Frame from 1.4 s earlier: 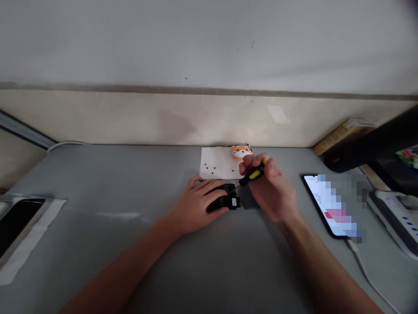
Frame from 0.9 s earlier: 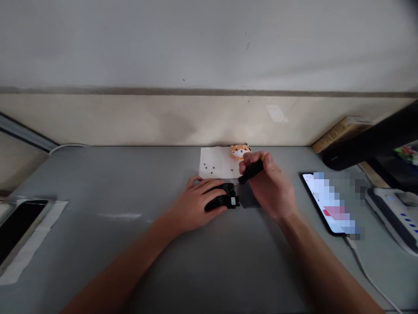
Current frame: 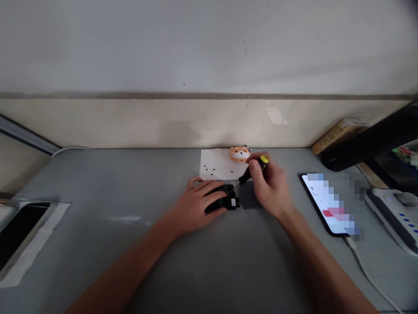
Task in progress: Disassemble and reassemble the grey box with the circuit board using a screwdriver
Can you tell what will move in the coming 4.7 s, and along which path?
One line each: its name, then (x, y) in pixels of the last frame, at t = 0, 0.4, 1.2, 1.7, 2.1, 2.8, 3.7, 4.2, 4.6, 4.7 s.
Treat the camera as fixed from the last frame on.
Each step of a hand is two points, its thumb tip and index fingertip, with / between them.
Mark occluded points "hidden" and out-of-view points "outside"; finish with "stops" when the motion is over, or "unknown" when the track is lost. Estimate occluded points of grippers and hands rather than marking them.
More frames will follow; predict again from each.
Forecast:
black and yellow screwdriver: (248, 174) (258, 162) (251, 168) (249, 170) (247, 171) (238, 173) (236, 175) (232, 175) (221, 169) (219, 170)
left hand: (224, 206)/(227, 197) (216, 194)/(222, 195) (212, 183)/(213, 186) (212, 182)/(213, 185) (202, 184)/(208, 176) (198, 187)/(208, 189) stops
right hand: (252, 158)/(248, 165) (269, 148)/(264, 157) (269, 148)/(256, 163) (268, 152)/(255, 163) (262, 156)/(251, 165) (245, 163)/(240, 167) (242, 166)/(240, 169) (234, 166)/(236, 169) (219, 158)/(224, 162) (214, 157)/(223, 163)

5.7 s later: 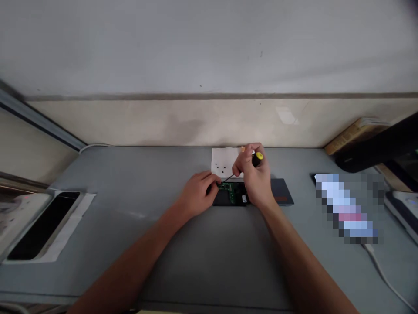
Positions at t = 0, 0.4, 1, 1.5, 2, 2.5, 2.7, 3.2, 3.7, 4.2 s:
black and yellow screwdriver: (243, 167) (242, 170) (242, 171) (243, 169) (244, 170) (245, 169) (240, 165) (273, 188) (268, 187) (240, 195)
box base with green circuit board: (231, 194) (231, 194) (231, 194) (230, 193) (230, 194) (230, 193) (230, 194) (231, 194) (229, 195) (224, 200)
grey vented box cover: (278, 192) (278, 192) (278, 192) (278, 192) (278, 192) (278, 192) (278, 192) (267, 194) (258, 191) (231, 198)
left hand: (213, 183)/(220, 185) (212, 183)/(220, 185) (212, 184)/(221, 185) (213, 183)/(221, 185) (213, 183)/(221, 184) (213, 182)/(222, 185) (213, 183)/(222, 184) (216, 186)/(224, 179) (219, 205)/(230, 184) (226, 214)/(232, 176)
right hand: (251, 143)/(246, 153) (246, 145)/(249, 160) (247, 145)/(247, 159) (254, 146)/(251, 159) (248, 147)/(248, 160) (248, 147)/(249, 159) (248, 148)/(237, 148) (266, 201)/(258, 178) (258, 201)/(252, 189) (234, 202)/(229, 190)

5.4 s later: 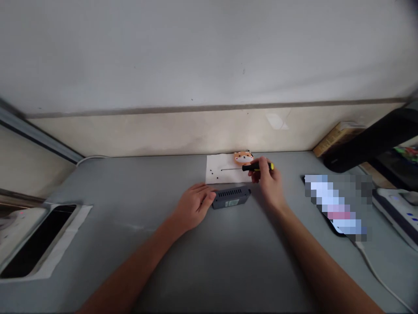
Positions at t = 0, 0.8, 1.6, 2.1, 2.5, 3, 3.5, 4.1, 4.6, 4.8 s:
black and yellow screwdriver: (250, 167) (247, 179) (245, 171) (253, 171) (273, 173) stops
box base with green circuit board: (231, 201) (230, 200) (231, 200) (230, 200) (236, 201) (241, 198) stops
grey vented box cover: (231, 194) (230, 193) (231, 193) (230, 192) (235, 192) (242, 190) (241, 190) stops
left hand: (213, 191)/(219, 196) (209, 202)/(217, 201) (210, 202)/(218, 206) (209, 200)/(215, 203) (230, 196)/(233, 200) (239, 195)/(245, 195) (240, 194)/(243, 195) (234, 197)/(242, 194) stops
right hand: (260, 154)/(250, 166) (255, 156)/(249, 173) (253, 157)/(246, 169) (268, 152)/(255, 168) (286, 149)/(278, 167) (285, 147)/(275, 167) (288, 147)/(279, 165) stops

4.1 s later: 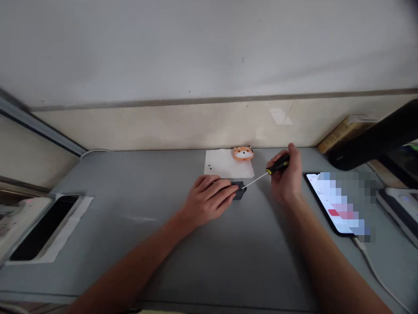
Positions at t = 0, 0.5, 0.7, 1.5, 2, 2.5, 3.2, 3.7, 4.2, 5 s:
black and yellow screwdriver: (273, 167) (271, 169) (272, 169) (236, 166) (264, 156) (269, 156) (272, 157) (265, 169) (256, 170) (239, 164)
box base with green circuit board: (234, 193) (234, 193) (234, 192) (234, 196) (238, 194) (242, 201) (243, 201) (241, 194) (240, 192) hidden
grey vented box cover: (235, 186) (235, 186) (235, 185) (235, 190) (238, 180) (242, 214) (247, 214) (241, 197) stops
left hand: (230, 192)/(238, 189) (230, 191)/(239, 190) (229, 191)/(239, 191) (225, 202)/(242, 196) (223, 189)/(225, 184) (232, 206)/(236, 188) (233, 216)/(235, 191) (222, 186)/(225, 198) (217, 190)/(227, 187) (221, 202)/(239, 197)
right hand: (291, 140)/(279, 161) (286, 142)/(276, 162) (289, 142)/(277, 162) (241, 157)/(236, 164) (282, 140)/(266, 154) (291, 138)/(272, 153) (293, 139)/(278, 154) (278, 144)/(269, 162) (268, 147)/(259, 164) (244, 158)/(238, 161)

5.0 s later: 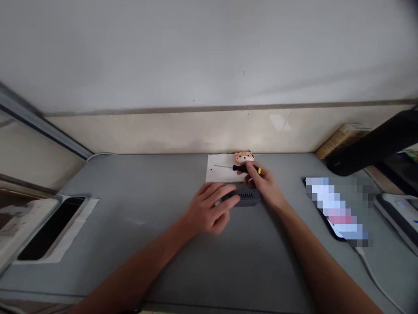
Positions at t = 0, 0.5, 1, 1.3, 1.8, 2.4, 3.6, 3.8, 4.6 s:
black and yellow screwdriver: (240, 168) (242, 167) (261, 169) (259, 171) (261, 169) (263, 167) (268, 166) (267, 167) (271, 167)
grey vented box cover: (243, 199) (230, 194) (222, 189) (222, 189) (223, 189) (225, 189) stops
left hand: (223, 205)/(240, 200) (218, 200)/(231, 198) (212, 191)/(224, 184) (214, 191)/(227, 180) (214, 192)/(228, 181) (215, 192)/(231, 182) (211, 179)/(215, 181) stops
right hand: (245, 163)/(239, 166) (248, 160)/(240, 165) (269, 155)/(263, 165) (266, 156)/(261, 166) (270, 153)/(265, 165) (275, 155)/(268, 163) (281, 153)/(275, 162) (279, 153)/(273, 162) (283, 153)/(278, 163)

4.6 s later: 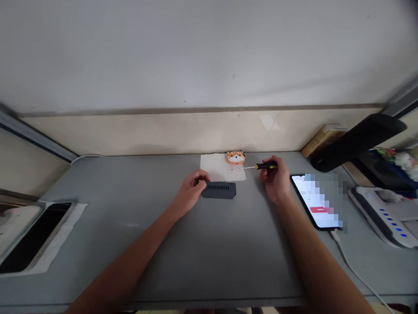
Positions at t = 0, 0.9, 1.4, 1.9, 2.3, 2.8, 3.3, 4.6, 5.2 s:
black and yellow screwdriver: (261, 166) (285, 185) (254, 207) (258, 205) (262, 203) (261, 209) stops
grey vented box cover: (219, 190) (224, 192) (225, 197) stops
left hand: (204, 182)/(208, 183) (217, 190)/(216, 187) (218, 192)/(214, 193) (216, 192)/(218, 188) (215, 191)/(218, 189) (215, 190)/(219, 188) (214, 189)/(219, 187) (213, 191)/(219, 195) (213, 191)/(219, 196)
right hand: (272, 153)/(267, 162) (298, 169)/(284, 183) (249, 196)/(261, 215) unknown

